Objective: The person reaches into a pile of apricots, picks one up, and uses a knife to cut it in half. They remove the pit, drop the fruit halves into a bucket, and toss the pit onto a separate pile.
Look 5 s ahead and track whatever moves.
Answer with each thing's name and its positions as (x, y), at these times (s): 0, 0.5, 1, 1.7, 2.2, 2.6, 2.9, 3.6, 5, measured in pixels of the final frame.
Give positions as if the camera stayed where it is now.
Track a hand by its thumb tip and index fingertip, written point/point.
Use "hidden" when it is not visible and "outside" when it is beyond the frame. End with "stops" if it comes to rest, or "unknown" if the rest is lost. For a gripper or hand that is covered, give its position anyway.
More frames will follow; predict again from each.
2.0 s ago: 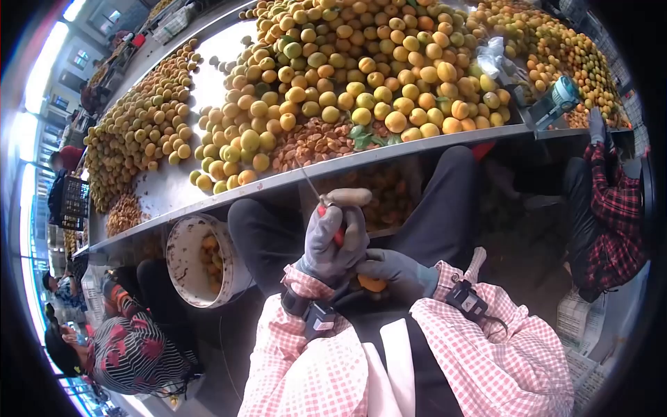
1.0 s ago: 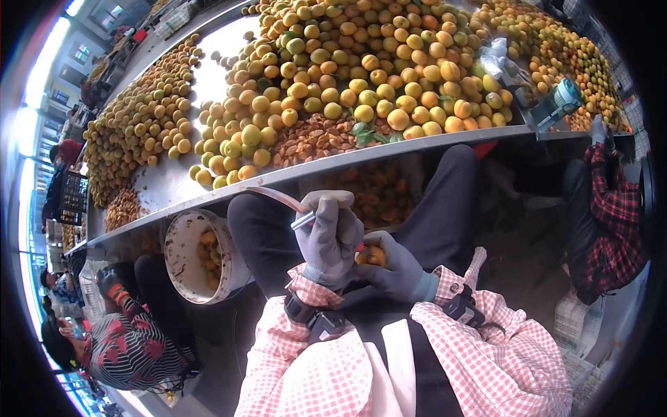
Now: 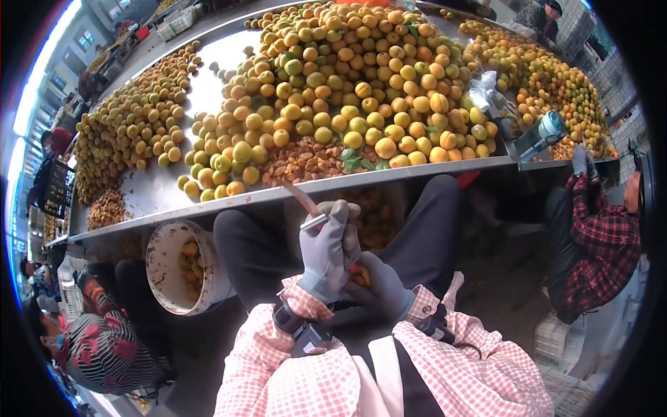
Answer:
red-handled curved knife: (318, 217) (315, 216) (322, 208) (242, 188) (295, 215) (312, 221) (342, 249) (356, 255) (351, 232)
cut apricot half: (361, 275) (362, 275) (350, 269) (326, 198) hidden hidden hidden hidden hidden
orange-yellow apricot: (386, 148) (386, 148) (386, 148) (386, 148) (394, 129) (367, 191) (357, 248) (376, 261) (405, 237)
left hand: (341, 199)/(354, 208) (344, 207)/(361, 213) (343, 193)/(352, 198) (250, 168)/(263, 170) (314, 211)/(316, 217) (327, 216)/(321, 217) (356, 260)/(352, 246) (346, 260)/(347, 236) (363, 249)/(357, 240)
right hand: (341, 290)/(352, 264) (340, 288)/(346, 263) (341, 271)/(337, 253) (320, 180)/(314, 193) (374, 153)/(382, 133) (359, 196)/(357, 175) (346, 236)/(339, 233) (362, 283)/(363, 242) (396, 253)/(394, 220)

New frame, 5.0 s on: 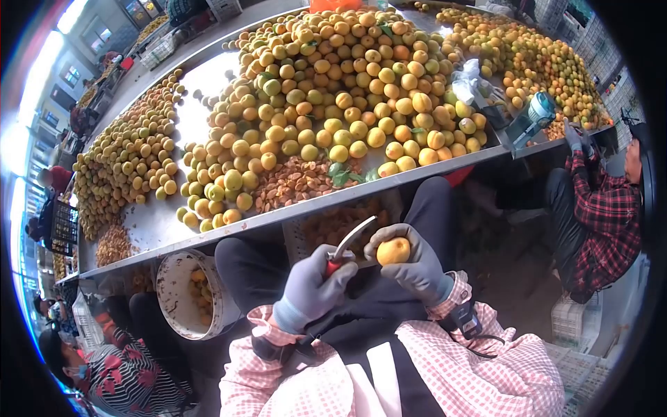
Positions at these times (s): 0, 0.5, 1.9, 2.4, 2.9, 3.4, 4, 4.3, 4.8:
red-handled curved knife: (339, 253) (346, 296) (346, 264) (347, 256) (346, 255) (341, 258) (321, 258) (341, 259) (362, 264)
orange-yellow apricot: (394, 251) (378, 275) (366, 243) (361, 242) (359, 233) (356, 239) (366, 254) (363, 267) (359, 276)
left hand: (352, 269)/(346, 259) (355, 306)/(351, 284) (354, 273)/(343, 264) (352, 268)/(339, 260) (349, 265)/(337, 260) (343, 266)/(332, 261) (341, 268)/(333, 256) (364, 278)/(343, 245) (370, 287)/(360, 232)
right hand: (385, 269)/(381, 236) (369, 301)/(369, 259) (374, 250)/(363, 221) (361, 245)/(351, 228) (373, 231)/(354, 222) (362, 239)/(353, 236) (377, 233)/(358, 243) (365, 242)/(348, 255) (356, 248)/(340, 246)

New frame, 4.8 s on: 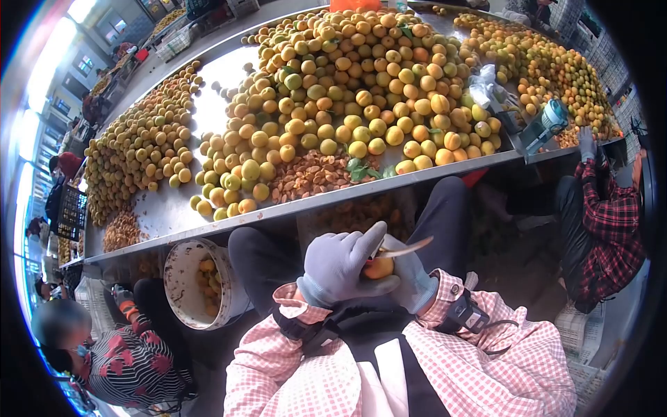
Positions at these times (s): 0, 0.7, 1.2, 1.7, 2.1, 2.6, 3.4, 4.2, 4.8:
red-handled curved knife: (381, 254) (336, 213) (322, 226) (324, 232) (302, 226) (291, 235) (292, 253) (304, 246) (311, 249)
orange-yellow apricot: (378, 267) (366, 238) (374, 246) (368, 298) (364, 278) (375, 280) (364, 288) (366, 292) (372, 289)
left hand: (387, 279)/(382, 222) (323, 217)/(362, 213) (337, 227)/(336, 210) (340, 242)/(355, 221) (316, 212)/(332, 198) (308, 217)/(322, 216) (313, 245)/(332, 239) (325, 238)/(341, 236) (335, 236)/(350, 233)
right hand: (375, 239)/(359, 237) (378, 205)/(369, 221) (365, 253)/(364, 231) (360, 274)/(344, 284) (350, 287)/(351, 274) (359, 276)/(357, 273) (354, 305)/(346, 278) (349, 306)/(352, 283) (350, 304)/(354, 278)

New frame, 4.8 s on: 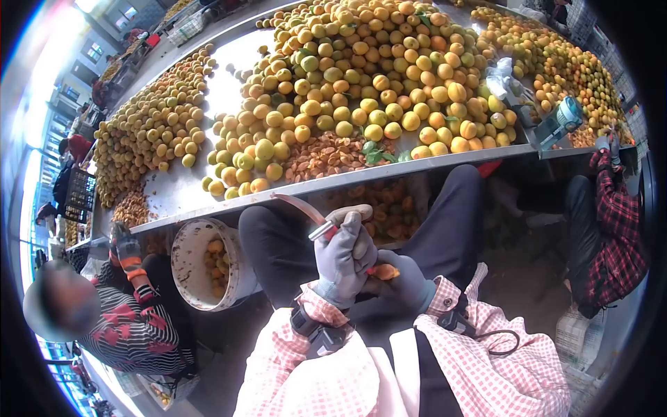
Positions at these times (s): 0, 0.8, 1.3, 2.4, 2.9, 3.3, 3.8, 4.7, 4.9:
red-handled curved knife: (326, 226) (265, 212) (329, 206) (345, 209) (370, 229) (367, 235) (379, 257) (375, 249) (370, 230)
orange-yellow apricot: (385, 272) (351, 224) hidden hidden hidden hidden hidden hidden hidden
yellow apricot: hidden hidden hidden (333, 104) (381, 233) (408, 243) (397, 254) (390, 249) (396, 236)
left hand: (352, 214)/(367, 212) (278, 196)/(290, 189) (345, 207)/(350, 208) (357, 214)/(360, 211) (358, 238)/(355, 224) (377, 254)/(379, 246) (378, 265)/(377, 245) (379, 274)/(375, 249) (381, 252)/(376, 231)
right hand: (362, 287)/(367, 260) (342, 204)/(339, 217) (369, 93)/(373, 85) (328, 115)/(327, 95) (370, 219)/(369, 220) (396, 257)/(390, 229) (388, 274)/(384, 242) (379, 265)/(379, 237) (387, 256)/(384, 226)

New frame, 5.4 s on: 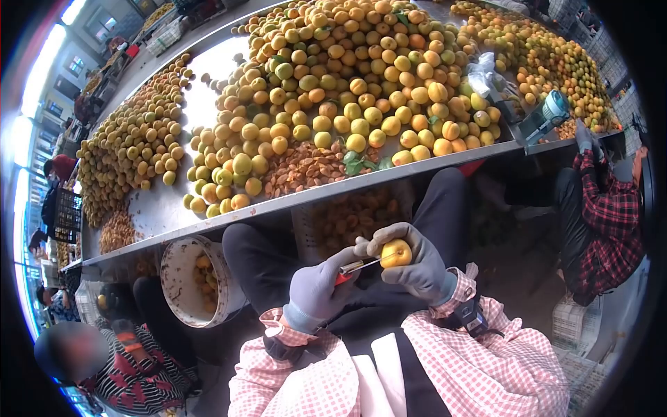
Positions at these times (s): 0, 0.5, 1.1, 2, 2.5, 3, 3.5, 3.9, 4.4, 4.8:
red-handled curved knife: (350, 272) (353, 280) (354, 266) (357, 261) (358, 254) (354, 251) (354, 258) (338, 258) (365, 264) (364, 261)
yellow apricot: (395, 254) (388, 264) (386, 256) (377, 241) (371, 242) (365, 236) (366, 244) (379, 233) (374, 271) (378, 258)
left hand: (355, 275)/(353, 250) (347, 289)/(351, 261) (354, 274)/(351, 252) (364, 271)/(358, 255) (362, 270)/(353, 258) (355, 263)/(349, 252) (357, 271)/(351, 255) (354, 267)/(348, 257) (383, 291)/(369, 236) (387, 278)/(381, 236)
right hand: (385, 279)/(383, 243) (383, 287)/(380, 250) (376, 269)/(380, 238) (370, 256)/(372, 223) (380, 240)/(370, 222) (366, 245)/(360, 224) (378, 239)/(366, 226) (394, 212)/(367, 226) (370, 243)/(359, 246) (375, 238)/(379, 223)

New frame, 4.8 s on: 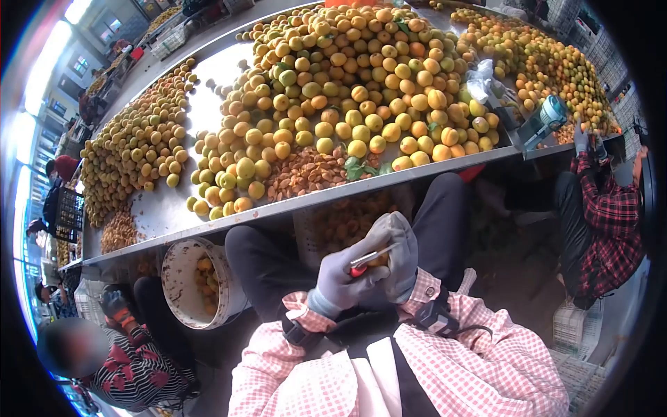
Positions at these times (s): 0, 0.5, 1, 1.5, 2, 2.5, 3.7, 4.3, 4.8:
red-handled curved knife: (364, 262) (364, 261) (328, 219) (334, 231) (315, 233) (312, 246) (306, 247) (296, 229) (273, 237)
yellow apricot: (377, 259) (380, 258) (371, 236) (371, 241) (370, 278) (360, 307) (360, 288) (358, 271) hidden
left hand: (386, 278)/(381, 237) (388, 274)/(387, 233) (336, 222)/(364, 211) (351, 227)/(354, 214) (339, 236)/(359, 229) (323, 262)/(351, 260) (324, 250)/(353, 249) (306, 217)/(330, 218) (282, 228)/(304, 231)
right hand: (375, 239)/(378, 225) (364, 250)/(370, 227) (386, 205)/(373, 225) (362, 245)/(361, 228) (363, 283)/(359, 277) (351, 298)/(337, 297) (349, 301)/(345, 282) (350, 280)/(349, 256) (374, 215)/(366, 219)

